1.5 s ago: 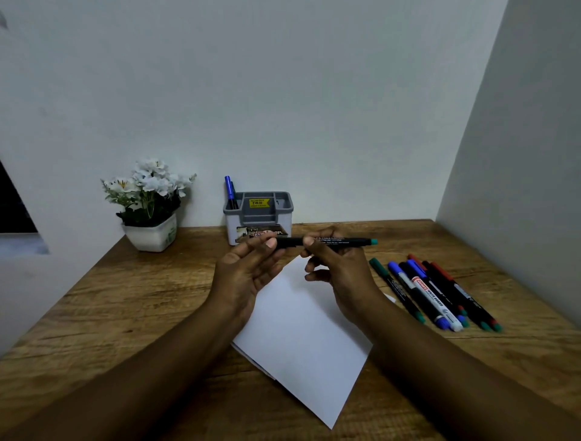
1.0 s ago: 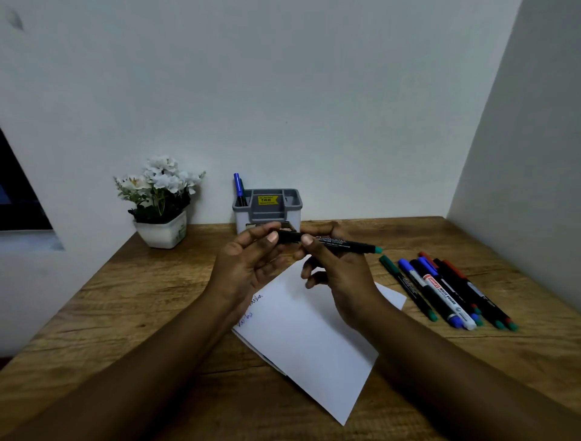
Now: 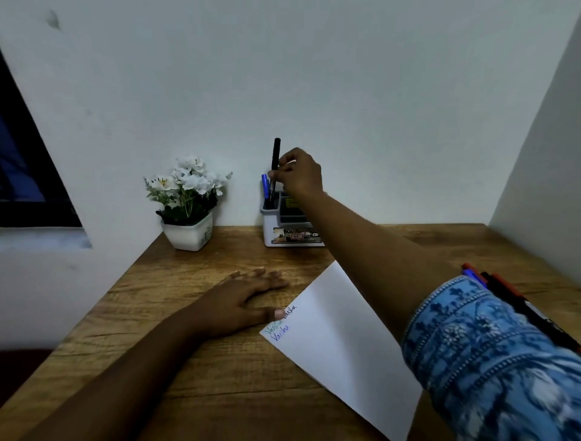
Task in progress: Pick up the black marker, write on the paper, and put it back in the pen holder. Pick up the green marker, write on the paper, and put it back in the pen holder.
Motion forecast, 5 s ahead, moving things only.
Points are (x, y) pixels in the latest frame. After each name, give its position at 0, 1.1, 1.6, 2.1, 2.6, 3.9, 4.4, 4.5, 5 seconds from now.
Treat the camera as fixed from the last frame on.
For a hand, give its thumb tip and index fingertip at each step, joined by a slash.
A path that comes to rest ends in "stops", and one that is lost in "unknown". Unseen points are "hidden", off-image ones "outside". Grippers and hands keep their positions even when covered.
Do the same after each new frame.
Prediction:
thin black marker with black cap: (274, 173) (263, 191) stops
thin marker with green cap: hidden (465, 305) (400, 263) (349, 276) (338, 277) (352, 279) (346, 284) stops
white sheet of paper: (350, 341) (350, 341) (376, 326) (377, 336) stops
left hand: (285, 313)/(293, 280) (314, 304)/(322, 285) (309, 301)/(320, 285) (314, 262)/(327, 254) (285, 253)/(297, 252) (283, 337)/(286, 326) stops
right hand: (268, 176)/(280, 166) (430, 285)/(448, 276) (376, 260)/(377, 266) (327, 279)/(328, 282) (307, 275)/(314, 279) (315, 301)/(310, 301) (315, 309)/(311, 312) (316, 307)/(314, 312) (315, 303)/(312, 307)

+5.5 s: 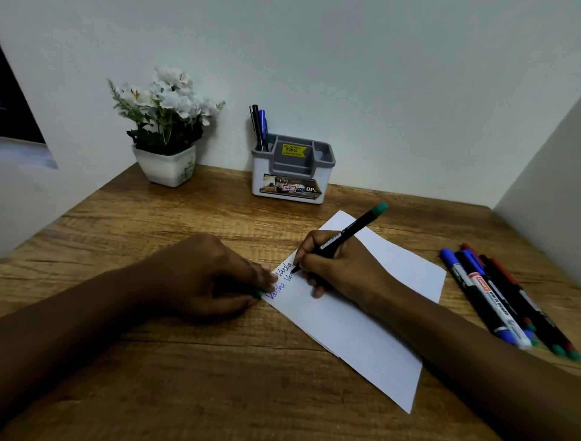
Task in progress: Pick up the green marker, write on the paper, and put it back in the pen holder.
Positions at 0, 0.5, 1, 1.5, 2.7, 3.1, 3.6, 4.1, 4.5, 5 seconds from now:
thin marker with green cap: (340, 238) (342, 237) (342, 234) (343, 232) (371, 192) (363, 196) (388, 179) (382, 192) (351, 208) (356, 179)
left hand: (263, 295)/(267, 290) (258, 299)/(276, 288) (263, 297)/(269, 291) (259, 297)/(267, 287) (252, 197)/(257, 186) (254, 208)/(262, 198) (265, 209)/(273, 201) (257, 214)/(265, 202) (277, 225)/(281, 212) (283, 234)/(289, 217)
right hand: (298, 259)/(296, 264) (300, 258)/(298, 264) (301, 256)/(301, 264) (302, 253)/(307, 261) (344, 183)/(320, 183) (331, 186)/(329, 191) (360, 164)/(363, 181) (349, 177)/(353, 194) (322, 204)/(321, 208) (340, 185)/(332, 153)

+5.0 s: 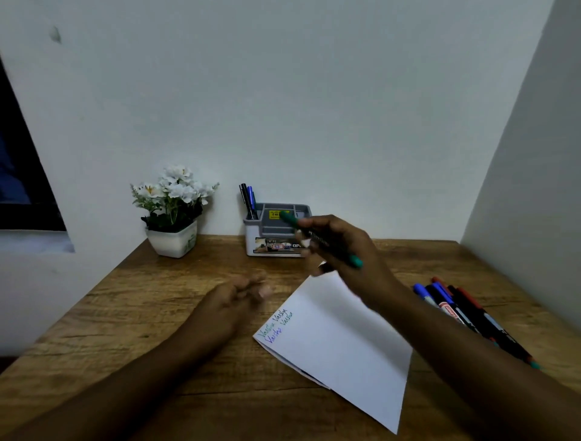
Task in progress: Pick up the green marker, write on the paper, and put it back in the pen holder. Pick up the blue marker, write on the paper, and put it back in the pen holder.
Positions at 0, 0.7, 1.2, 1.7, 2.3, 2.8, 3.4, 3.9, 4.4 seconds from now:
thin marker with green cap: (320, 240) (252, 198) stops
thick blue marker: (427, 297) (427, 297) (440, 312) (451, 325) (398, 293) (320, 315) (350, 314) (354, 277) (318, 293)
left hand: (272, 288)/(277, 274) (281, 335)/(277, 290) (281, 336)/(281, 293) (276, 340)/(294, 315) (286, 294)/(290, 267) (279, 258)/(293, 250) (223, 251)/(235, 246) (278, 355)/(296, 332) (267, 357)/(284, 335)
right hand: (311, 245)/(301, 222) (247, 207)/(255, 201) (261, 202)/(274, 193) (421, 296)/(436, 289) (370, 270)/(378, 275) (293, 295)/(299, 295) (323, 270)/(319, 258) (313, 265)/(317, 264) (293, 305)/(296, 309)

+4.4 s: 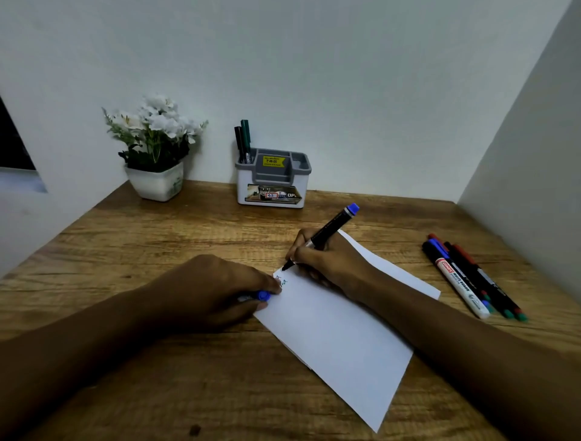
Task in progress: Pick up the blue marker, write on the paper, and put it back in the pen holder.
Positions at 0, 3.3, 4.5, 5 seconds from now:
thick blue marker: (322, 236) (333, 228) (356, 193) (307, 218)
left hand: (262, 302)/(278, 284) (266, 297)/(275, 287) (231, 215)/(242, 218) (233, 220)/(245, 217)
right hand: (289, 254)/(291, 259) (303, 241)/(306, 250) (314, 195)/(321, 194) (297, 214)/(280, 207)

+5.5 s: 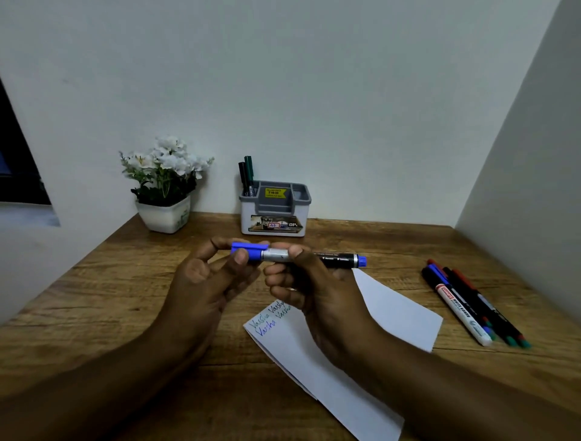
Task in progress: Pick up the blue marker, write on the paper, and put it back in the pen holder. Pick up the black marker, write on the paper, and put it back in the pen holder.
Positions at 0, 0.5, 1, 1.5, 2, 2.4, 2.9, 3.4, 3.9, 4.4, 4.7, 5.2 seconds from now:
thick blue marker: (299, 256) (279, 238) (286, 275) (284, 146) (246, 177) stops
white marker with black cap: (456, 305) (456, 305) (456, 305) (456, 305) (456, 305) (457, 306) (459, 307) (418, 282) (337, 306) (332, 314) (325, 308) (292, 290)
white sheet of paper: (350, 350) (350, 350) (350, 350) (350, 350) (350, 350) (350, 350) (350, 350) (362, 364) stops
left hand: (251, 261)/(245, 245) (230, 232)/(229, 230) (243, 247)/(249, 243) (275, 311)/(255, 251) (273, 312)/(262, 265) (272, 312)/(262, 267) (277, 322)/(264, 268) (277, 326)/(266, 270) (287, 256)/(308, 250) (263, 255)/(288, 252) (264, 262)/(286, 261) (262, 261)/(284, 263)
right hand: (292, 249)/(271, 252) (308, 229)/(314, 213) (274, 267)/(268, 282) (275, 145)/(282, 140) (238, 187)/(256, 182) (247, 179)/(265, 178) (427, 276)/(441, 269) (391, 262)/(399, 267) (302, 292)/(311, 292) (297, 286)/(299, 303) (294, 301)/(298, 282) (301, 310)/(294, 296)

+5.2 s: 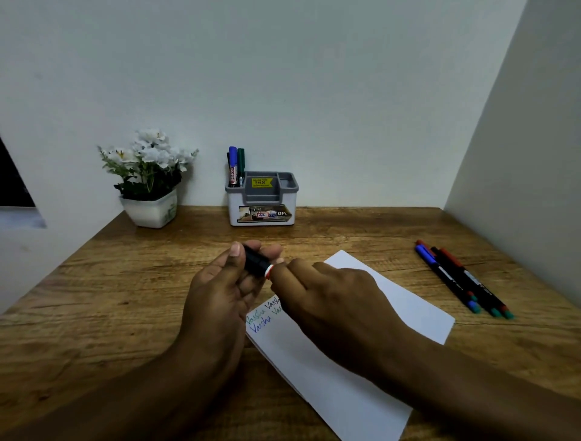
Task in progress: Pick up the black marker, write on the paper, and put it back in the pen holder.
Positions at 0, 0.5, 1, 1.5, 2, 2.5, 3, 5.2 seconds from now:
white marker with black cap: (271, 272) (356, 267) (356, 243) (330, 264) (328, 263) (329, 264) (332, 262) (361, 239)
left hand: (245, 248)/(268, 249) (210, 216)/(234, 216) (272, 328)/(285, 309) (270, 324)/(284, 308) (267, 319)/(278, 310) (267, 324)/(281, 307) (268, 324)/(284, 304) (277, 280)/(289, 273)
right hand: (287, 294)/(279, 280) (334, 231)/(325, 221) (320, 247)/(314, 255) (299, 280)/(299, 285) (300, 280)/(300, 284) (303, 280)/(302, 285) (305, 278)/(306, 282) (329, 241)/(323, 247)

